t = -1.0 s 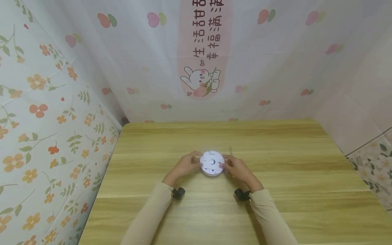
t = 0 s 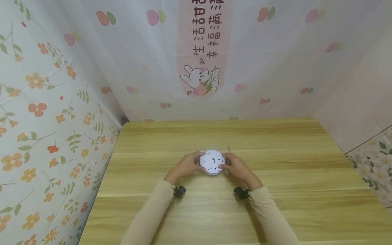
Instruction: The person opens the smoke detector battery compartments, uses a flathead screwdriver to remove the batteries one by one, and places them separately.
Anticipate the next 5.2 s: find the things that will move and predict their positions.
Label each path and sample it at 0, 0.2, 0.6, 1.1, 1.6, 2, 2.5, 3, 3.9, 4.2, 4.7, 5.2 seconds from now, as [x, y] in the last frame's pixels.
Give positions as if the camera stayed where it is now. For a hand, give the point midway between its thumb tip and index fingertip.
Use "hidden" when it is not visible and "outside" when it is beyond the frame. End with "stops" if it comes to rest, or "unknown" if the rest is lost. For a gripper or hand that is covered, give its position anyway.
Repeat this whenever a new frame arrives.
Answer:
white battery cover plate: [212, 161] [212, 160] [212, 160] [211, 158] [212, 159] [212, 159] [210, 160] [208, 159] [207, 157] [212, 156] [229, 159] [245, 160]
right hand: [222, 160] [223, 161] [223, 161] [224, 161] [224, 160] [220, 160] [214, 162] [212, 162] [212, 160] [217, 158] [233, 160] [247, 162]

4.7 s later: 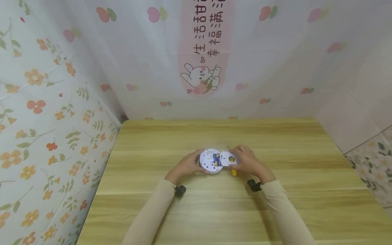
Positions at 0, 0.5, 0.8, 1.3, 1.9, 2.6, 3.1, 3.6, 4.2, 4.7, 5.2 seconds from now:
white battery cover plate: [229, 159] [248, 160] [252, 164] [255, 170] [250, 170] [254, 170] stops
yellow-handled screwdriver: [233, 170] [233, 170] [233, 170] [233, 170] [233, 170] [233, 170] [233, 165] [233, 164] [232, 162] [231, 160] [234, 158]
right hand: [232, 160] [246, 161] [250, 164] [251, 168] [250, 168] [243, 160] [233, 159] [232, 156] [231, 157] [234, 156] [235, 154]

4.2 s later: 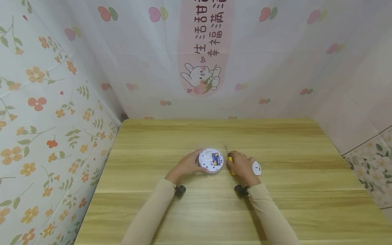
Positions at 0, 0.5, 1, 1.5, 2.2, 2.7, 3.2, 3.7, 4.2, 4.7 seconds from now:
yellow-handled screwdriver: [231, 161] [231, 157] [234, 156] [236, 160] [236, 166] [237, 165] [237, 162] [235, 160] stops
right hand: [231, 157] [233, 156] [235, 154] [236, 159] [235, 166] [237, 166] [236, 164] [235, 163] stops

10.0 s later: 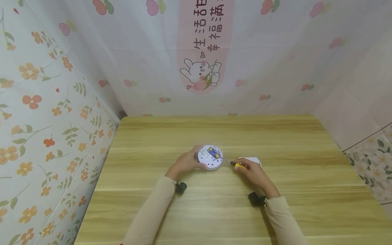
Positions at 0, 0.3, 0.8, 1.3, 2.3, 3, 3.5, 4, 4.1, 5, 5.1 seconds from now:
yellow-handled screwdriver: [238, 165] [241, 163] [241, 161] [240, 156] [234, 154] [238, 159] [240, 161] [236, 159] [237, 159] [245, 163] [245, 162]
right hand: [236, 166] [239, 164] [242, 162] [240, 159] [236, 156] [239, 160] [241, 164] [238, 161] [239, 161] [247, 164] [247, 164]

